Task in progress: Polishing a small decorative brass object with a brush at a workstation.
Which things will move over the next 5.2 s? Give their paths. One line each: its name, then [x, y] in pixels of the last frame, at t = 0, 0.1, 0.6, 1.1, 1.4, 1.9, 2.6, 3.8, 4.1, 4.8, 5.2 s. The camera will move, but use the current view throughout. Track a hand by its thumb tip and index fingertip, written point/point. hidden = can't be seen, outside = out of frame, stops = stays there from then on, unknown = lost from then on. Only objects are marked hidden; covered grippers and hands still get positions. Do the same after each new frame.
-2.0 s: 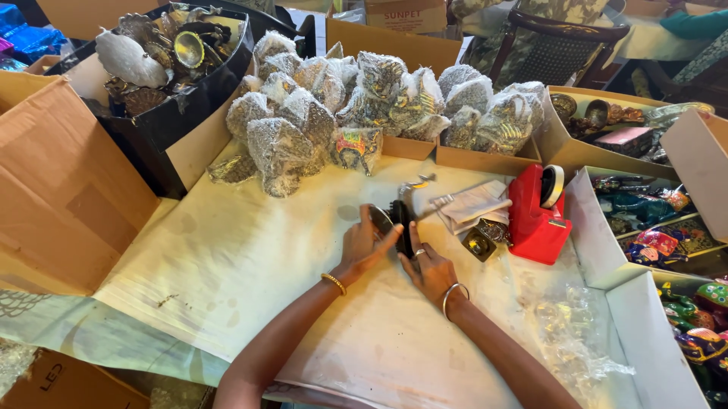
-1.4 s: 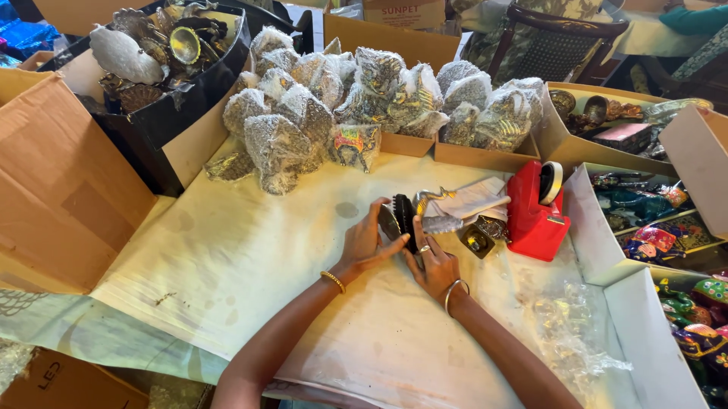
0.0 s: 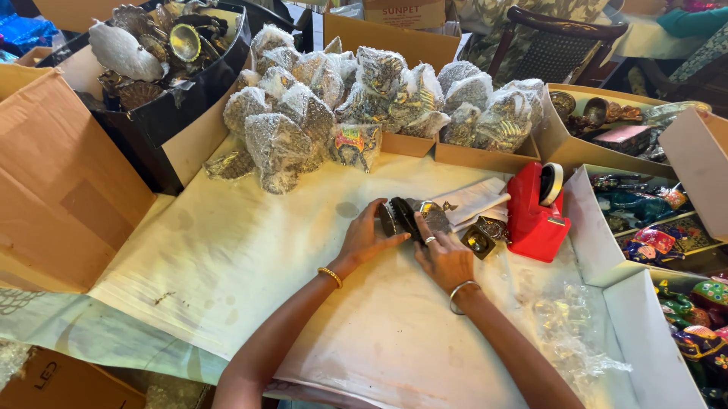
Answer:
brass peacock figurine with round base: [421, 216] [409, 217] [408, 214] [410, 205] [411, 204] [421, 209] [422, 216] [417, 219] [412, 208] [397, 202] [397, 201]
black bristle brush: [405, 219] [422, 210] [426, 211] [432, 215] [434, 214] [409, 226] [411, 226] [408, 224] [405, 233] [377, 214] [382, 219]
left hand: [408, 238]/[383, 198] [408, 238]/[384, 201] [408, 241]/[388, 197] [397, 237]/[408, 208] [399, 238]/[412, 208] [406, 244]/[399, 194] [410, 251]/[397, 206] [408, 241]/[390, 201] [402, 226]/[381, 192] [364, 196]/[369, 199] [361, 194]/[370, 198]
right hand: [416, 248]/[420, 212] [428, 238]/[433, 207] [429, 236]/[437, 206] [433, 240]/[451, 204] [433, 239]/[455, 201] [417, 252]/[426, 211] [415, 245]/[424, 215] [410, 255]/[423, 212] [410, 269]/[422, 222] [381, 251]/[390, 210] [390, 247]/[397, 229]

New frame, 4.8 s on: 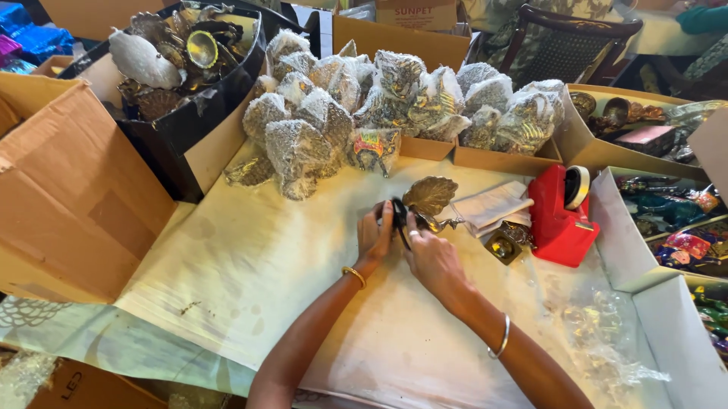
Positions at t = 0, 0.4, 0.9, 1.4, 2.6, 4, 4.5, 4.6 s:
black bristle brush: [402, 220] [406, 226] [404, 217] [405, 212] [413, 227] [404, 215] [426, 219] [425, 217]
right hand: [406, 258]/[415, 216] [416, 253]/[422, 235] [416, 243]/[420, 209] [413, 237]/[417, 207] [426, 246]/[426, 211] [415, 237]/[418, 209] [446, 226]/[440, 208] [443, 225]/[439, 204]

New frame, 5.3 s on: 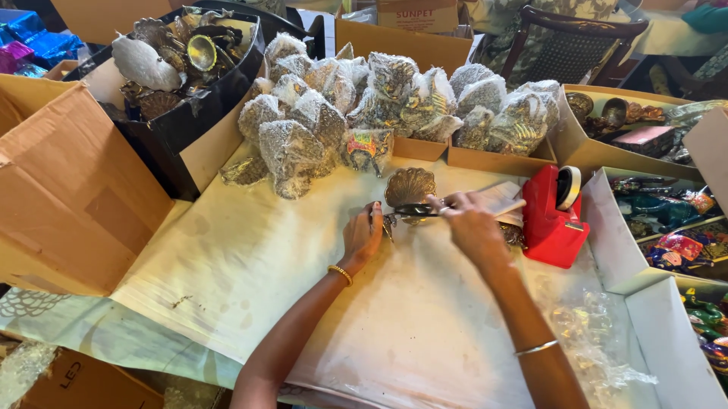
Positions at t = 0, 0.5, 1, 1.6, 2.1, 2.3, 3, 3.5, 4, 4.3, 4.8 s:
black bristle brush: [419, 210] [407, 212] [419, 210] [424, 207] [414, 210] [412, 211] [428, 197] [432, 192] [434, 200] [431, 195] [431, 193]
left hand: [377, 205]/[379, 205] [379, 206]/[379, 203] [378, 205]/[378, 204] [376, 204]/[377, 205] [376, 205]/[377, 203] [376, 204]/[377, 204] [379, 205]/[379, 202] [377, 203]/[378, 204] [377, 202]/[377, 204] [376, 202]/[378, 204] [396, 216]/[373, 186]
right hand: [455, 213]/[431, 195] [444, 230]/[410, 199] [447, 227]/[418, 199] [453, 213]/[423, 196] [450, 218]/[412, 201] [444, 219]/[411, 201] [462, 206]/[433, 186] [471, 203]/[442, 178] [457, 207]/[443, 186] [452, 208]/[438, 185] [437, 219]/[449, 191]

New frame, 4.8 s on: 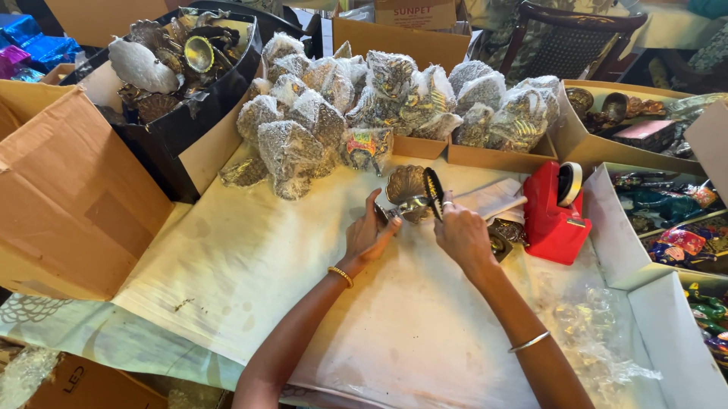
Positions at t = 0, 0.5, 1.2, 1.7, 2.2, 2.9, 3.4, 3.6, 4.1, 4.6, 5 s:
black bristle brush: [435, 194] [421, 210] [430, 198] [417, 208] [432, 210] [422, 214] [430, 207] [435, 205] [436, 207] [436, 208] [448, 203]
left hand: [400, 219]/[376, 188] [401, 214]/[376, 212] [399, 212]/[377, 211] [397, 211]/[377, 212] [398, 211]/[378, 213] [400, 213]/[379, 214] stops
right hand: [441, 221]/[453, 193] [430, 227]/[431, 194] [434, 225]/[447, 193] [416, 236]/[436, 203] [430, 234]/[444, 210] [429, 229]/[442, 207] [430, 229]/[446, 207] [429, 229]/[441, 208] [431, 230]/[447, 211] [436, 223]/[453, 210] [439, 223]/[456, 210]

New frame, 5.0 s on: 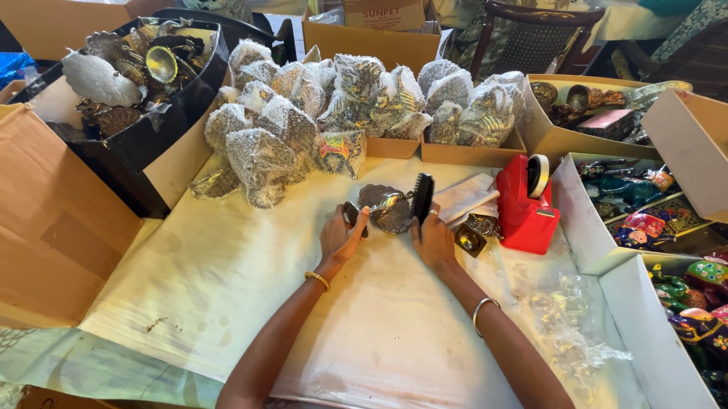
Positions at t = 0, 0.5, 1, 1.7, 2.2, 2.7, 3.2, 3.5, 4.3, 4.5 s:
black bristle brush: [422, 199] [416, 202] [437, 196] [432, 212] [434, 210] [423, 214] [430, 216] [406, 237] [410, 204] [421, 210]
left hand: [367, 208]/[356, 218] [369, 210]/[354, 214] [378, 237]/[365, 203] [382, 242]/[370, 208] [381, 240]/[369, 207] [381, 238]/[368, 205] [380, 235]/[367, 192] stops
right hand: [414, 220]/[430, 206] [412, 220]/[427, 203] [441, 203]/[449, 184] [443, 224]/[449, 217] [440, 229]/[441, 221] [430, 226]/[436, 220] [446, 226]/[445, 212] [428, 237]/[425, 231] [431, 218]/[427, 197] [442, 218]/[431, 197]

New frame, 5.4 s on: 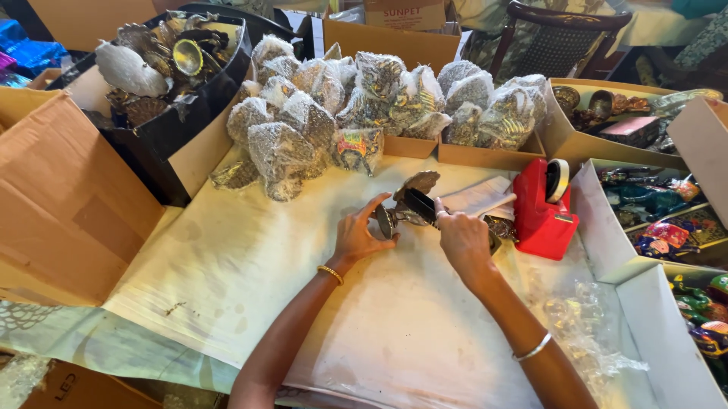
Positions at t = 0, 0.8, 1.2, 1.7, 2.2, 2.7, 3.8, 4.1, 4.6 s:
brass peacock figurine with round base: [406, 206] [400, 199] [399, 197] [396, 196] [399, 197] [398, 195] [402, 227] [404, 221] [411, 214]
black bristle brush: [422, 206] [427, 198] [433, 202] [433, 209] [436, 212] [418, 199] [414, 213] [417, 194] [437, 182]
left hand: [397, 239]/[390, 193] [394, 231]/[380, 188] [394, 228]/[378, 188] [391, 227]/[375, 188] [393, 230]/[379, 185] [392, 226]/[376, 182] [368, 197]/[375, 200] [373, 204]/[373, 183] [395, 222]/[384, 185]
right hand: [451, 220]/[444, 195] [437, 216]/[442, 190] [442, 218]/[449, 197] [439, 226]/[452, 219] [454, 225]/[448, 199] [434, 215]/[433, 186] [435, 226]/[435, 211] [438, 213]/[430, 187] [441, 206]/[453, 168]

